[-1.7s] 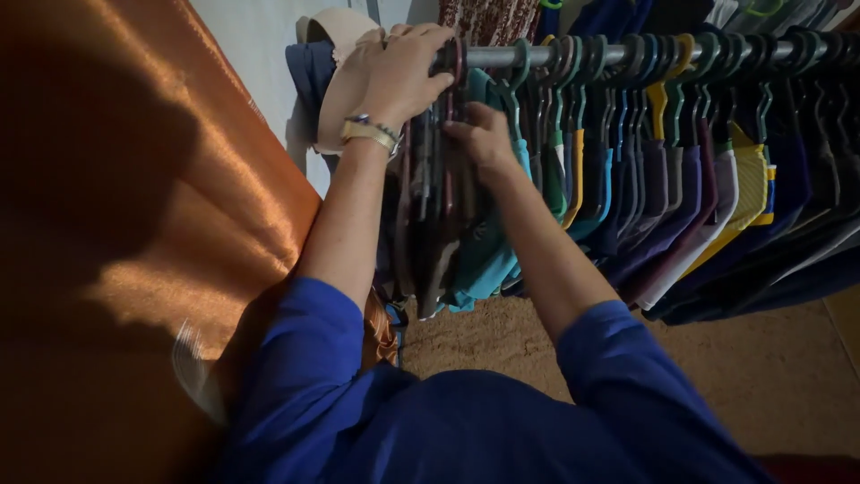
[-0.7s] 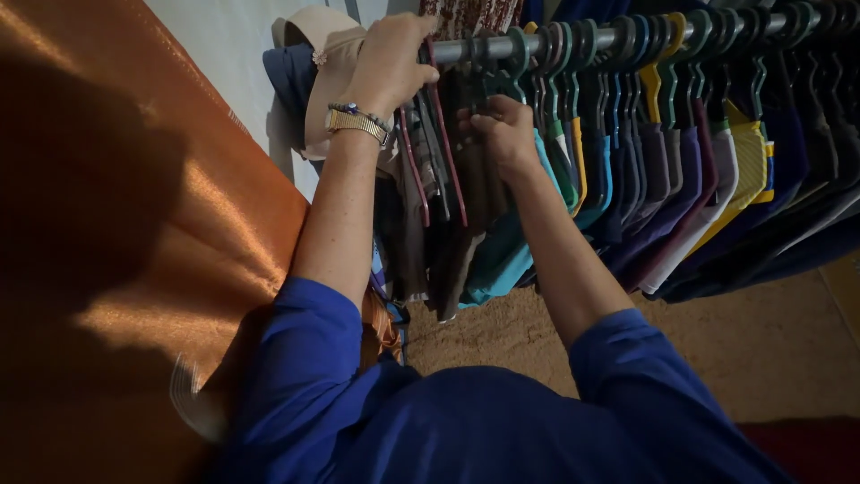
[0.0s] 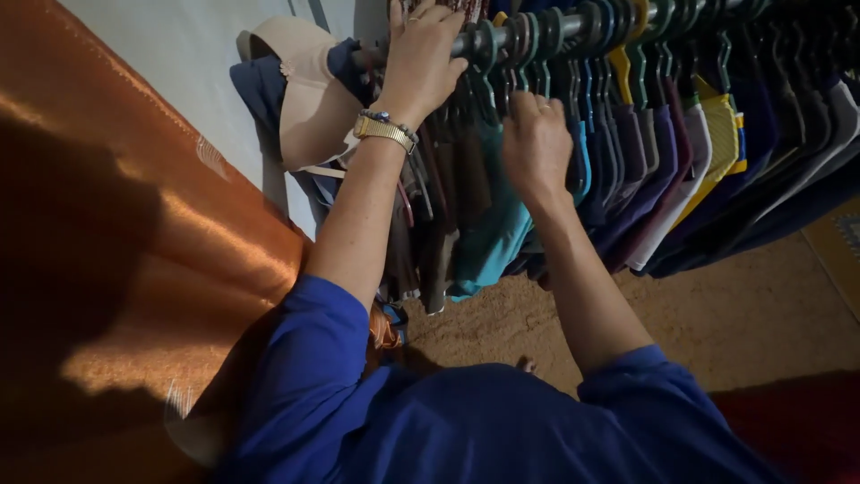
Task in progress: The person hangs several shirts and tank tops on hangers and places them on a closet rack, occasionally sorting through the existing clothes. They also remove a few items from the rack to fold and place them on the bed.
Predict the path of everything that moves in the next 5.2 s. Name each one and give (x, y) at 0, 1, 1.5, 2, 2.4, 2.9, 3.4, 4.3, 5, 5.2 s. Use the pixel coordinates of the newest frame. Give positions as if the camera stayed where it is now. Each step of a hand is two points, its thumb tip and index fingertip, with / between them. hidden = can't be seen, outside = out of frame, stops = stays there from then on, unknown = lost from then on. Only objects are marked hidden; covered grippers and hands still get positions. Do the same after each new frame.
turquoise shirt on teal hanger: (494, 215) (581, 161) stops
green garment on green hanger: hidden (554, 167) (635, 139) stops
dark top on orange-yellow hanger: hidden (571, 188) (582, 190) (699, 133) stops
dark top on bright blue hanger: (585, 161) (604, 154) (612, 151) (600, 218) (633, 164) (633, 164) (633, 164) hidden hidden hidden
gray-purple shirt on yellow hanger: (629, 145) (629, 145) (629, 145) (629, 145) (654, 83) (667, 74) (719, 164) stops
purple shirt on green hanger: (661, 161) (661, 161) (661, 161) (661, 161) (661, 161) (662, 218) (710, 226) stops
maroon shirt on green hanger: (679, 168) (679, 168) (679, 168) (679, 168) (679, 168) (679, 168) (680, 211) (714, 229) stops
white shirt on green hanger: (692, 179) (692, 179) (692, 179) (692, 179) (692, 179) (692, 179) (698, 236) (822, 213) stops
yellow jersey on hanger: (720, 141) (720, 141) (720, 141) (720, 141) (720, 141) (720, 141) (765, 166) (760, 211) outside outside
navy garment on teal hanger: (757, 134) (757, 134) (757, 134) (757, 134) (757, 134) (757, 134) (757, 134) (812, 150) (822, 218) outside
left hand: (463, 58)/(463, 21) (542, 51)/(545, 0) (559, 59)/(564, 7) (614, 53)/(622, 1) (633, 47)/outside (659, 31)/(662, 8) (678, 16)/outside (810, 7)/outside (848, 13)/outside outside
right hand: (509, 120)/(510, 106) (545, 104)/(562, 73) (561, 101)/(565, 101) (593, 129)/(603, 121) (653, 115)/(664, 92) (676, 102)/(680, 94) (758, 80)/(770, 67) (780, 74)/(784, 75) (829, 76)/(843, 80) outside

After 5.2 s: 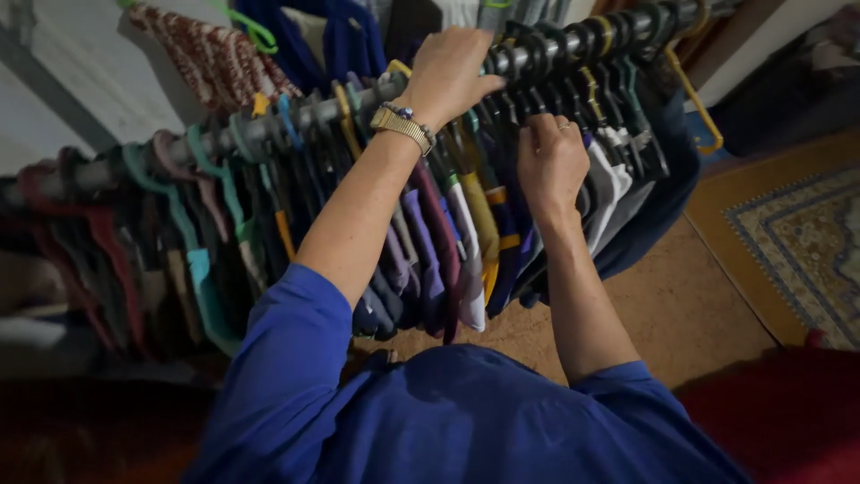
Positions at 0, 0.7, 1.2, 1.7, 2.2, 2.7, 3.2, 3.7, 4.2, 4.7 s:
dark garment on yellow hanger: (593, 97) (593, 97) (593, 97) (593, 97) (593, 97) (593, 97) (574, 94) (577, 91) stops
left hand: (495, 81)/(476, 52) (592, 74)/(614, 35) (594, 61)/(618, 27) (625, 42)/(624, 32) (605, 63)/(598, 40) (598, 45)/(576, 37) (589, 52)/(580, 41) (591, 49)/(581, 36) (589, 47)/(584, 31) (577, 55)/(567, 33)
right hand: (527, 129)/(531, 126) (632, 92)/(642, 89) (657, 74)/(658, 78) (617, 89)/(622, 87) (616, 101)/(627, 102) (600, 94)/(604, 92) (579, 105)/(575, 98) (590, 100)/(590, 99) (580, 102)/(582, 103) (602, 110)/(612, 90)

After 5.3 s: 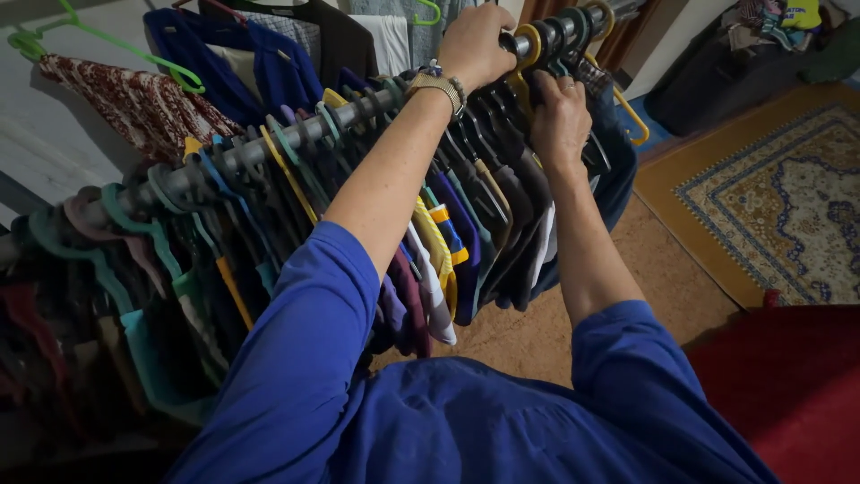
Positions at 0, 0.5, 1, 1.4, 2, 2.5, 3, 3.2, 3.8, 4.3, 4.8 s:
gray-purple shirt on yellow hanger: hidden hidden hidden hidden (352, 267) (352, 267) (352, 267) (352, 267) (352, 267) (352, 267) (313, 210)
purple shirt on green hanger: (392, 302) (392, 302) (392, 302) (392, 302) (392, 302) (392, 302) (392, 302) (392, 302) (392, 302) (344, 361) (317, 428)
maroon shirt on green hanger: (410, 296) (410, 296) (410, 296) (410, 296) (410, 296) (410, 296) (410, 296) (410, 296) (367, 305) (385, 353) (377, 307)
white shirt on green hanger: (431, 289) (431, 289) (431, 289) (431, 289) (431, 289) (431, 289) (431, 289) (431, 289) (415, 321) (404, 302) (404, 302)
yellow jersey on hanger: (437, 246) (437, 246) (437, 246) (437, 246) (437, 246) (437, 246) (441, 306) (433, 312) (428, 325) (406, 282) (406, 282)
navy garment on teal hanger: (465, 235) (465, 235) (465, 235) (465, 235) (465, 235) (469, 298) (454, 260) (448, 246) stops
left hand: (511, 51)/(512, 25) (470, 56)/(472, 38) (454, 75)/(448, 56) (464, 90)/(450, 62) (415, 89)/(394, 47) (375, 128)/(363, 88) (330, 160)/(314, 112) (311, 166)/(295, 123) (303, 166)/(279, 125) (282, 182)/(253, 144) (242, 205)/(221, 165)
right hand: (549, 107)/(537, 72) (539, 100)/(532, 72) (534, 100)/(531, 76) (504, 88)/(510, 90) (457, 133)/(459, 123) (407, 147)/(412, 125) (388, 175)/(389, 169) (369, 187)/(366, 181) (338, 182)/(343, 177) (306, 236)/(306, 227) (272, 260)/(267, 254)

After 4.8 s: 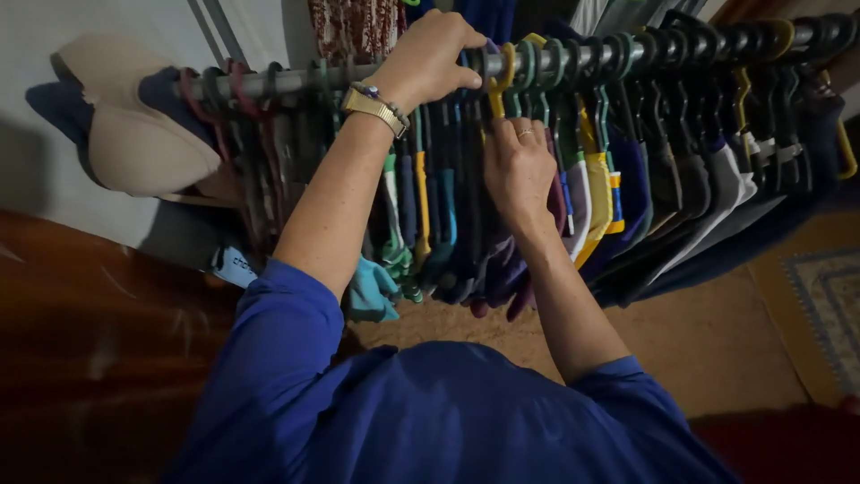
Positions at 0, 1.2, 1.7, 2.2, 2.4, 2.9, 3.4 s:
dark top on orange-yellow hanger: (422, 202) (422, 202) (422, 202) (422, 202) (408, 201) (406, 220) (399, 241)
gray-purple shirt on yellow hanger: (500, 121) (510, 101) (505, 144) (499, 196) stops
purple shirt on green hanger: (511, 266) (507, 209) stops
left hand: (479, 81)/(482, 40) (438, 84)/(440, 50) (441, 84)/(439, 53) (433, 85)/(430, 50) (418, 83)/(416, 52) (398, 84)/(390, 46) (345, 98)/(342, 61)
right hand: (491, 133)/(493, 125) (460, 126)/(464, 89) (454, 96)/(459, 63) (436, 125)/(442, 125) (438, 125)/(442, 121) (412, 128)/(406, 106) (398, 137)/(400, 121)

